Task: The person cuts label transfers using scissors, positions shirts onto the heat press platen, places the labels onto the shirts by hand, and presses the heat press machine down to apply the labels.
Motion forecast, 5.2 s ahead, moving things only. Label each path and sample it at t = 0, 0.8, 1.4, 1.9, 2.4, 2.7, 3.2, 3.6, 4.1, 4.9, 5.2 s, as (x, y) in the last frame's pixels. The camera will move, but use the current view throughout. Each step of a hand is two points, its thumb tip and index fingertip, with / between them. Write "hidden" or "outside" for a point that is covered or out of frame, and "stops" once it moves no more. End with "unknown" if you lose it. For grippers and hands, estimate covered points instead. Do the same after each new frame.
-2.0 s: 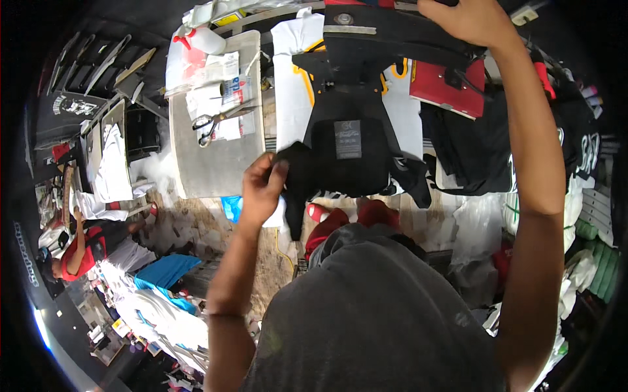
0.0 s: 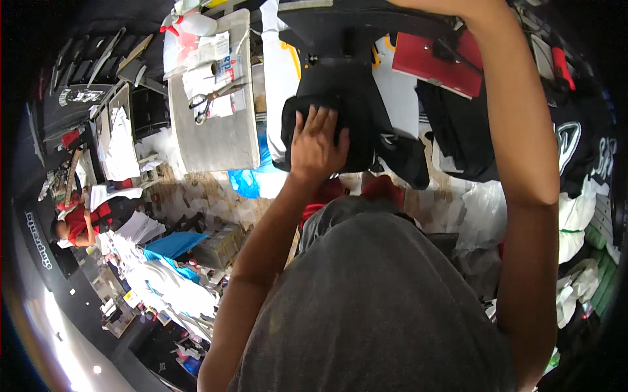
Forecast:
black T-shirt with BAD print: (345, 142) (348, 139) (356, 139) (331, 143) (297, 148) stops
red and black heat press swing head: (412, 41) (412, 36) (425, 40) (379, 38) (379, 38) (379, 38) (411, 25) (314, 129) (340, 85) (337, 85) (334, 80)
translucent label transfer film: (331, 109) (331, 109) (331, 109) (331, 109) (338, 108) (328, 127) hidden hidden hidden hidden hidden
left hand: (344, 131)/(334, 112) (335, 139)/(326, 121) (346, 140)/(339, 119) (254, 137)/(251, 125) (245, 188)/(245, 185) (256, 211)/(257, 208) (252, 217)/(254, 216) (264, 214)/(266, 214) (270, 197)/(273, 195) (275, 206)/(278, 205) (273, 205)/(275, 205)
right hand: outside outside outside (390, 0)/outside (349, 86)/(351, 80) (340, 139)/(343, 135) outside (258, 88)/outside (328, 179)/(311, 152) (327, 175)/(310, 149) (325, 174)/(307, 150)

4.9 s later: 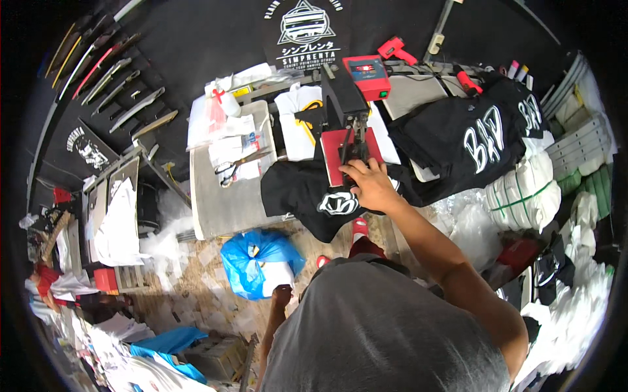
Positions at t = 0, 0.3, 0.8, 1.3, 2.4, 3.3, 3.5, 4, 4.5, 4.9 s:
red and black heat press swing head: (349, 127) (347, 124) (353, 126) (349, 123) (357, 125) (348, 125) (351, 125) (353, 124) (344, 121) (376, 106)
left hand: (290, 285)/(292, 284) (286, 288)/(287, 289) (290, 288)/(292, 289) (292, 289)/(292, 288) (295, 287)/(296, 287) (296, 293)/(293, 290) (295, 292)/(293, 289) (297, 291)/(295, 289) (284, 259)/(285, 260) (299, 170)/(299, 168)
right hand: (357, 188)/(343, 166) (355, 188)/(342, 166) (355, 189)/(342, 167) (356, 188)/(343, 166) (359, 188)/(346, 165) (356, 188)/(343, 166) (358, 188)/(344, 165) (356, 187)/(344, 165) (362, 59)/(356, 42) (354, 57)/(345, 37)

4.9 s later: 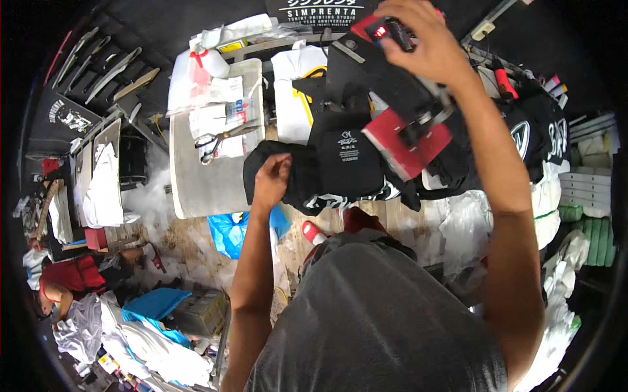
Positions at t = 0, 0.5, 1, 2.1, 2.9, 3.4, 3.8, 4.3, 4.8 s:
black T-shirt with BAD print: (334, 171) (341, 170) (344, 170) (481, 264) (476, 148) stops
black T-shirt with BAD print: hidden hidden hidden (475, 342) (475, 342) (475, 342) (475, 342) (461, 339) (489, 343)
red and black heat press swing head: (397, 106) (391, 45) stops
left hand: (288, 160)/(288, 156) (311, 136)/(323, 139) (319, 142)/(318, 134) (453, 284)/(451, 271) (421, 116)/(412, 109) (452, 161)/(455, 156) (440, 193)/(440, 191) (417, 196)/(418, 193) (469, 287)/(476, 289)
right hand: (384, 41)/(377, 8) (379, 134)/(369, 132) (366, 135)/(369, 128) (530, 265)/(536, 259) (528, 136)/(535, 133) (471, 236)/(469, 235) (451, 331)/(451, 329) (447, 361)/(447, 365) (457, 302)/(460, 300)

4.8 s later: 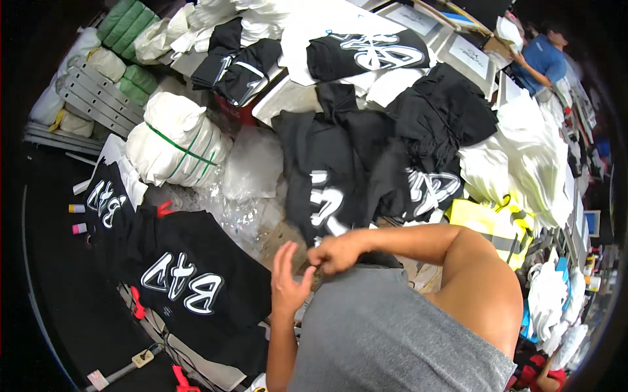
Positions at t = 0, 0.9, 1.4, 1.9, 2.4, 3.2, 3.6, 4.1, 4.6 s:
black T-shirt with BAD print: (334, 181) (279, 335) (260, 358) outside outside outside outside outside outside
left hand: (304, 263)/(297, 250) (287, 342)/(282, 338) (312, 351)/(302, 349) (390, 342)/(384, 339) (394, 361)/(388, 366) (422, 391)/outside (416, 377)/(414, 379) outside outside
right hand: (328, 254)/(323, 246) (300, 260)/(290, 253) (236, 237)/(233, 244) (255, 359)/(259, 368) outside (262, 345)/(259, 352) (289, 322)/(287, 324) (264, 346)/(258, 347) (273, 377)/(271, 382)

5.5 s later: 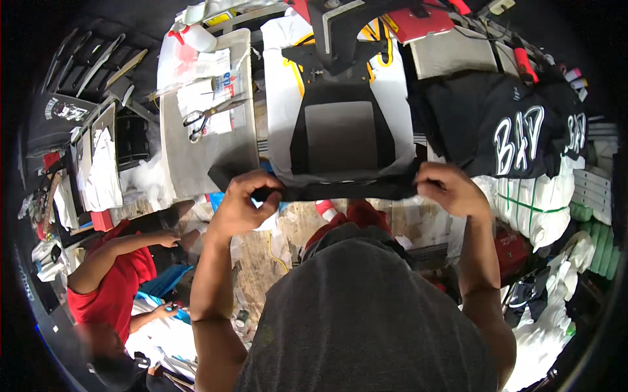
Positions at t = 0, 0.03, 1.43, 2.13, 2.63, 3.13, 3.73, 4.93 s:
black T-shirt with BAD print: (339, 187) (338, 183) (337, 140) (333, 148) (330, 146) (339, 146) (314, 162) (314, 162)
large metal scissors: (207, 115) (207, 115) (207, 115) (207, 115) (207, 115) (207, 115) (210, 116) (181, 112)
left hand: (274, 194)/(276, 187) (275, 187)/(275, 180) (278, 107)/(276, 107) (294, 142)/(302, 123) (304, 189)/(312, 170) (314, 138)/(306, 125) (217, 122)/(212, 116) (190, 123)/(188, 113)
right hand: (420, 189)/(421, 183) (418, 179)/(419, 174) (393, 97)/(395, 95) (382, 139)/(374, 129) (378, 171)/(377, 163) (364, 106)/(366, 99) (402, 117)/(400, 114) (231, 112)/(232, 92)

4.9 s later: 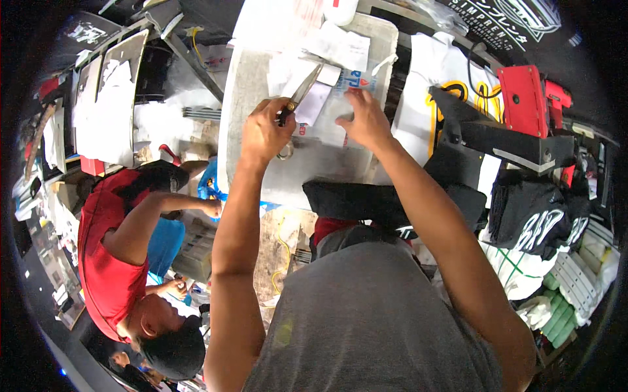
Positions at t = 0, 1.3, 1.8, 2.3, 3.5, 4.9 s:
translucent label transfer film: hidden (568, 154) (584, 223) (487, 230) (523, 229) (545, 239)
large metal scissors: (296, 102) (303, 116) (397, 165) (507, 242) (606, 166) hidden
left hand: (290, 113)/(289, 97) (288, 142)/(283, 123) (374, 199)/(374, 153) (458, 254)/(468, 153) (545, 195)/(529, 19) (576, 203)/(578, 54)
right hand: (340, 116)/(351, 94) (572, 166)/(576, 137) (570, 237)/(587, 228) (475, 247)/(504, 259) (482, 260)/(529, 253) (481, 281)/(533, 248)

